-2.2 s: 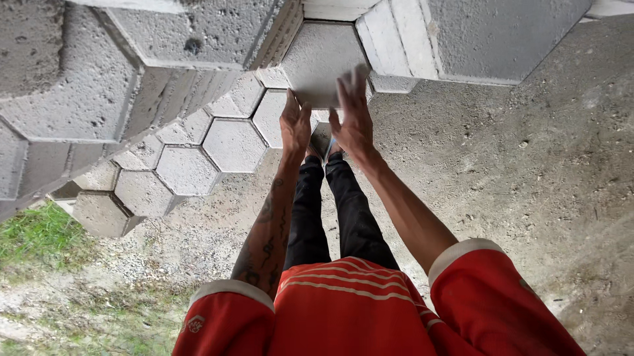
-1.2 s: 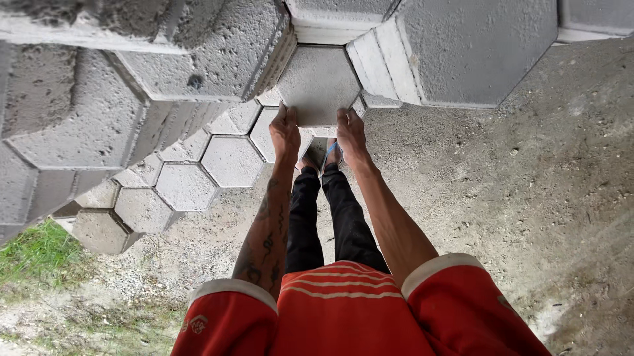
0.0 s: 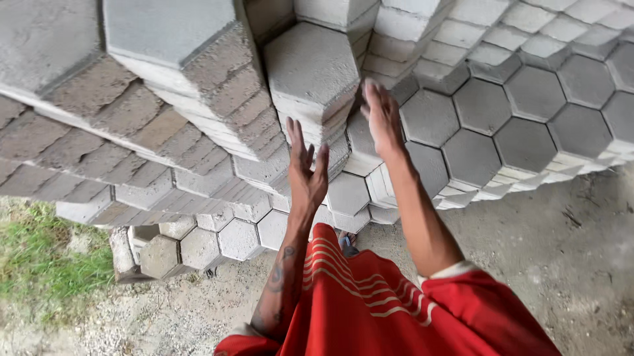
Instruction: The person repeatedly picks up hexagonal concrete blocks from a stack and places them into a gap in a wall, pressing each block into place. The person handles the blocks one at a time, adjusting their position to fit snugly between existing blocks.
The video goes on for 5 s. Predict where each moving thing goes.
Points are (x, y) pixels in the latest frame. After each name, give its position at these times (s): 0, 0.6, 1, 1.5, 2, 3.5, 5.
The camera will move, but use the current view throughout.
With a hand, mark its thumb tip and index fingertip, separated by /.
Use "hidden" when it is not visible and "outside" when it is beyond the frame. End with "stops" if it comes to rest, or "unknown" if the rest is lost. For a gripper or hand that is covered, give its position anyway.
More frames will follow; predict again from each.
gray hexagonal concrete block: (311, 63) (322, 84) (321, 86) (331, 94) (372, 176) (350, 199) (353, 190)
left hand: (325, 146)/(293, 119) (310, 119)/(279, 108) (306, 121)/(280, 112) (312, 127)/(278, 117) (326, 189)/(322, 174) (336, 217)/(343, 204) (342, 210)/(347, 196)
right hand: (369, 80)/(376, 83) (344, 124)/(369, 107) (344, 60)/(355, 43) (358, 82)/(379, 64) (419, 184)/(420, 180) (345, 223)/(353, 206) (351, 211)/(355, 198)

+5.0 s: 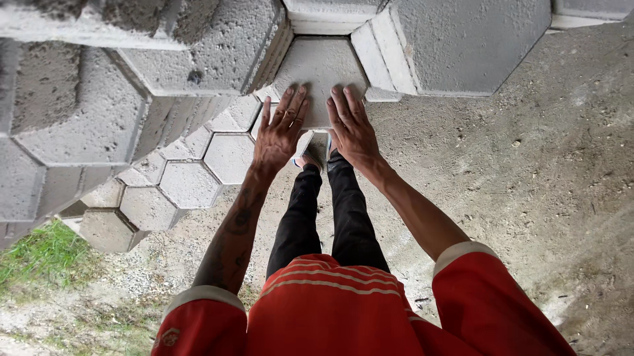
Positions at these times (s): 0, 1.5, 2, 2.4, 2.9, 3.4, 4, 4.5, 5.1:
gray hexagonal concrete block: hidden hidden hidden hidden (86, 84) (482, 242) (325, 140) (323, 115) (319, 87)

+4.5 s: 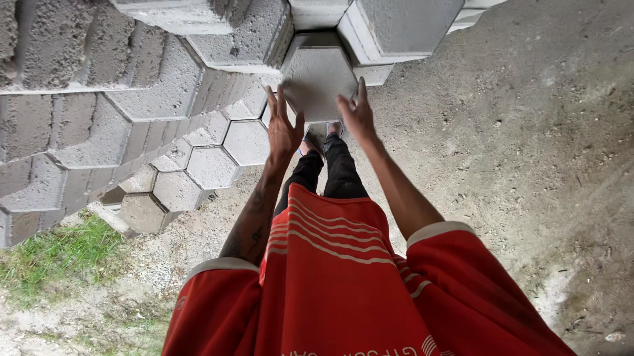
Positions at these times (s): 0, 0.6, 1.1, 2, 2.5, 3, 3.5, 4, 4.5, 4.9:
gray hexagonal concrete block: (319, 83) (315, 65) (317, 67) (309, 67) (309, 67) (309, 67) (309, 67) (309, 67) (309, 67) hidden
gray hexagonal concrete block: hidden (172, 3) (172, 3) (172, 3) outside outside outside (393, 102) (340, 115) (316, 88)
left hand: (302, 114)/(280, 84) (306, 105)/(305, 83) (306, 113)/(308, 81) (196, 56)/(203, 38) (130, 37)/(142, 36) (151, 53)/(131, 45) (173, 69)/(147, 48) (339, 146)/(334, 118) (305, 119)/(297, 104) (281, 102)/(276, 79)
right hand: (334, 96)/(362, 75) (324, 105)/(318, 77) (330, 107)/(319, 78) outside (221, 4)/outside outside outside (491, 133)/(472, 105) (389, 114)/(385, 115) (353, 78)/(357, 80)

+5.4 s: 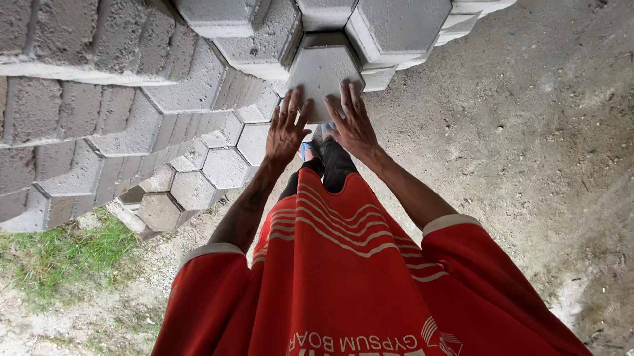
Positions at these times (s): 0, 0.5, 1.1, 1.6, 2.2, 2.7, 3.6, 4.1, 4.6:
gray hexagonal concrete block: (325, 82) (323, 67) (324, 54) (317, 66) stops
gray hexagonal concrete block: (218, 8) (218, 8) (218, 8) (218, 8) (218, 8) (218, 8) outside (239, 7) (253, 14)
left hand: (310, 131)/(309, 101) (310, 104)/(308, 83) (312, 96)/(310, 72) (310, 88)/(302, 71) (240, 69)/(229, 53) (247, 65)/(241, 48) (223, 53)/(216, 38) (221, 53)/(196, 42) (220, 38)/(205, 37)
right hand: (328, 127)/(326, 97) (326, 109)/(322, 81) (330, 98)/(324, 70) (333, 74)/(325, 62) outside (281, 59)/(267, 39) outside (296, 7)/(295, 9) outside

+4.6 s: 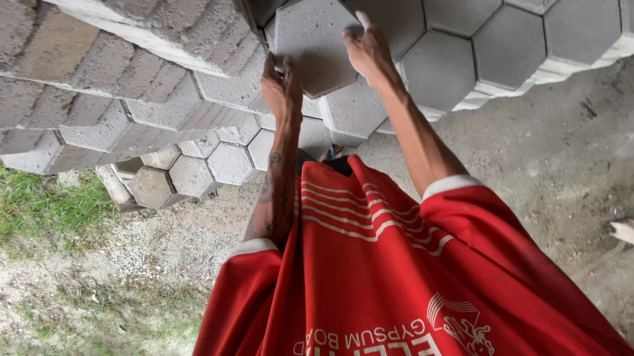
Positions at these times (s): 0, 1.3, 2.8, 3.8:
gray hexagonal concrete block: (317, 46) (375, 120) (373, 101) (374, 101)
left hand: (287, 59)/(271, 53) (355, 158)/(363, 132) (350, 135)/(345, 105) (358, 135)/(339, 116)
right hand: (347, 31)/(360, 10) (370, 163)/(384, 140) (367, 142)/(412, 119) (386, 140)/(396, 128)

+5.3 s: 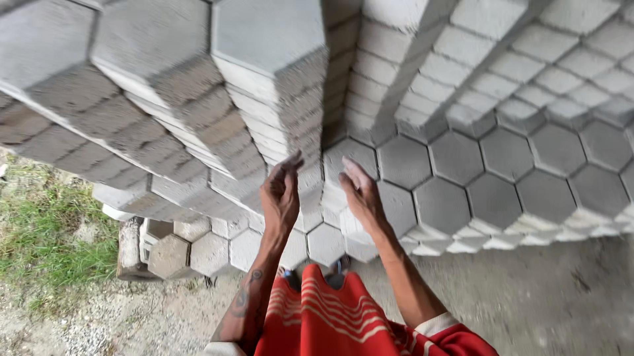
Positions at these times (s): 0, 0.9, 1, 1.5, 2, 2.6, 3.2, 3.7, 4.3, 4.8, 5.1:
gray hexagonal concrete block: (267, 28) (269, 54) (267, 51) (279, 68) (294, 101) (311, 236) (316, 237) (322, 227) (323, 222) stops
left hand: (293, 170)/(302, 156) (247, 100)/(212, 77) (247, 100)/(213, 79) (236, 85)/(211, 73) (254, 128)/(229, 104) (287, 231)/(279, 216) (303, 232)/(301, 224) (307, 232)/(305, 226) (309, 226)/(307, 224) (310, 233)/(319, 224) (313, 227)/(322, 221)
right hand: (341, 172)/(343, 156) (302, 75)/(344, 56) (313, 33)/(347, 16) (332, 54)/(355, 37) (329, 102)/(355, 78) (335, 254)/(348, 246) (328, 248)/(337, 243) (332, 235)/(342, 238) (335, 236)/(333, 236) (319, 239)/(328, 225) (328, 238)/(325, 225)

